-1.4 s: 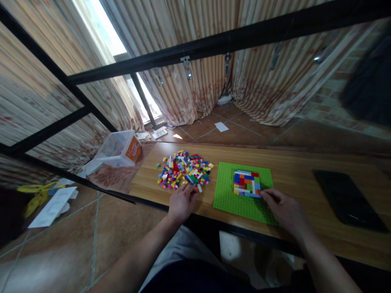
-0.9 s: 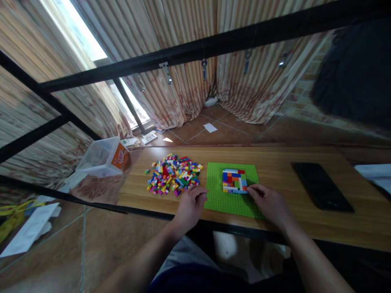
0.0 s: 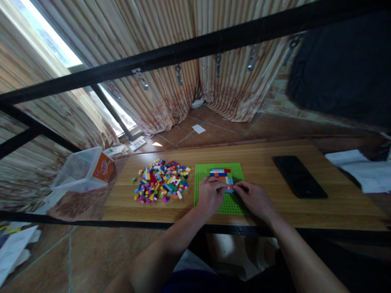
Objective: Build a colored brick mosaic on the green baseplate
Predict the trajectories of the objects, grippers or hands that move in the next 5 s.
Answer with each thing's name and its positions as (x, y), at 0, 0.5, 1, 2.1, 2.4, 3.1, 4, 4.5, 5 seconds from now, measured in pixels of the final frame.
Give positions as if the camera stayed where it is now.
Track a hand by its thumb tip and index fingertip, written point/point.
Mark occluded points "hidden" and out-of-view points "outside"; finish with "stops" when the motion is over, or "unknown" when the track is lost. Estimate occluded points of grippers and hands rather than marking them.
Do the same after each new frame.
dark green brick: hidden hidden hidden hidden hidden hidden hidden (189, 184) (210, 179)
left hand: (227, 188)/(231, 188) (227, 188)/(231, 188) (225, 188)/(230, 188) (225, 202)/(228, 192) (226, 201)/(228, 192) (171, 195)/(171, 181) (172, 188)/(172, 188) (188, 189)/(192, 185) (207, 186)/(214, 183)

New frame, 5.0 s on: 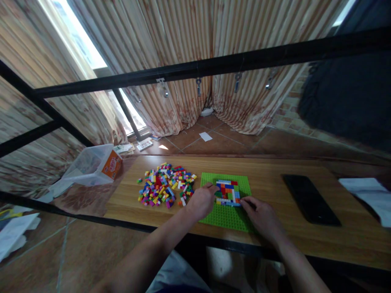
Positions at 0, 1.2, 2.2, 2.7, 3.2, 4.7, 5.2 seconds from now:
dark green brick: (217, 189) (221, 197) stops
left hand: (212, 196)/(220, 194) (214, 200)/(219, 189) (214, 204)/(216, 190) (217, 208)/(221, 196) (217, 209)/(222, 201) (192, 185)/(192, 184) (195, 185)/(196, 185)
right hand: (242, 201)/(238, 204) (241, 200)/(238, 204) (227, 202)/(228, 196) (226, 204)/(226, 197) (230, 207)/(225, 198) (235, 201)/(234, 197) (239, 198)/(237, 194)

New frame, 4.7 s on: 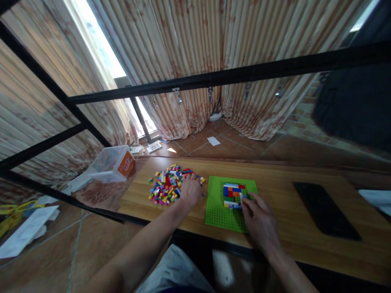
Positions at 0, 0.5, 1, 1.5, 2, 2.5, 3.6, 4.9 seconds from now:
small dark brick: hidden (207, 184) (225, 193) (226, 193) hidden hidden hidden hidden
left hand: (200, 187)/(200, 186) (204, 187)/(204, 186) (220, 196)/(226, 195) (223, 195)/(227, 194) (223, 197)/(225, 192) (224, 211)/(225, 186) (227, 208)/(229, 196) (159, 207)/(162, 196)
right hand: (243, 204)/(242, 200) (248, 202)/(246, 198) (247, 202)/(244, 199) (246, 201)/(243, 199) (247, 202)/(242, 200) (247, 202)/(242, 200) (246, 204)/(243, 200) (241, 212)/(238, 206)

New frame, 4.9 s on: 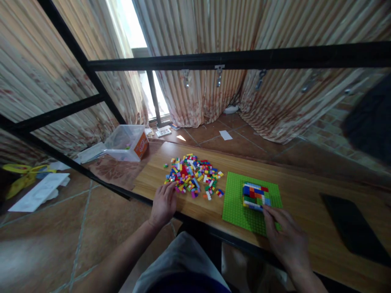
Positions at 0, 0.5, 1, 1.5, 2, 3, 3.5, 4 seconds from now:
small blue brick: (219, 193) (220, 193) (213, 187) (207, 195) (204, 211) (194, 190) (225, 207) (255, 194)
left hand: (175, 194)/(178, 183) (163, 175)/(161, 166) (187, 190)/(189, 178) (206, 201)/(213, 195) (206, 217)/(207, 214) (196, 191)/(195, 185) (221, 209)/(224, 199) (221, 218)/(222, 216)
right hand: (265, 215)/(261, 207) (219, 195)/(219, 188) (213, 188)/(212, 185) (211, 194)/(208, 191) (205, 210)/(201, 212) (204, 182)/(199, 178) (226, 211)/(221, 202) (260, 201)/(255, 194)

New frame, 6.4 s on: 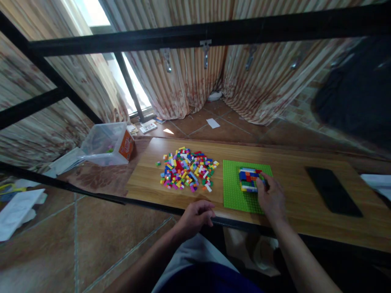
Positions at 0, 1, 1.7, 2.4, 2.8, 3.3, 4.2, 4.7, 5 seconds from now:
green baseplate with brick mosaic: (249, 186) (249, 186) (249, 186) (249, 186) (249, 186) (249, 186) (268, 200) (264, 196) (261, 198)
white brick: (208, 188) (223, 193) (239, 197) (249, 187) (250, 187) (250, 187) hidden hidden hidden
left hand: (214, 214)/(216, 210) (204, 205)/(206, 202) (216, 206)/(219, 200) (250, 210)/(246, 187) (256, 211)/(249, 187) (254, 211)/(249, 189) (247, 199)/(253, 192) (247, 193)/(248, 175) (241, 206)/(245, 187)
right hand: (259, 180)/(259, 174) (226, 194)/(225, 195) (244, 201)/(242, 198) (257, 190)/(253, 187) (265, 189)/(265, 183) (254, 183)/(266, 178) (287, 197)/(290, 192) (274, 210)/(277, 203) (269, 218)/(273, 208)

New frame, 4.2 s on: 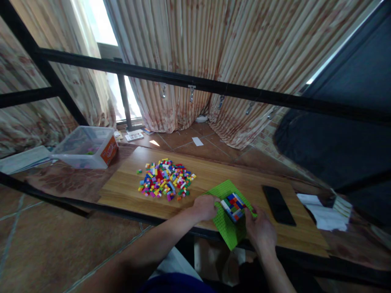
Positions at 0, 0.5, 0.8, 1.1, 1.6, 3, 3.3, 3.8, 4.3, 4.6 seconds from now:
green baseplate with brick mosaic: (233, 211) (230, 207) (227, 208) (227, 209) (229, 207) (223, 203) stops
left hand: (216, 209)/(221, 203) (216, 204)/(219, 188) (211, 215)/(215, 198) (208, 222)/(213, 206) (203, 213)/(207, 199) (213, 221)/(214, 208) (211, 220)/(214, 207) (206, 216)/(212, 205) stops
right hand: (246, 208)/(249, 205) (236, 220)/(240, 214) (231, 226)/(236, 218) (231, 219)/(234, 203) (222, 210)/(241, 206) (222, 213)/(233, 205) (222, 212)/(232, 204) (223, 209)/(228, 203) (208, 183)/(215, 176) (210, 185)/(217, 177)

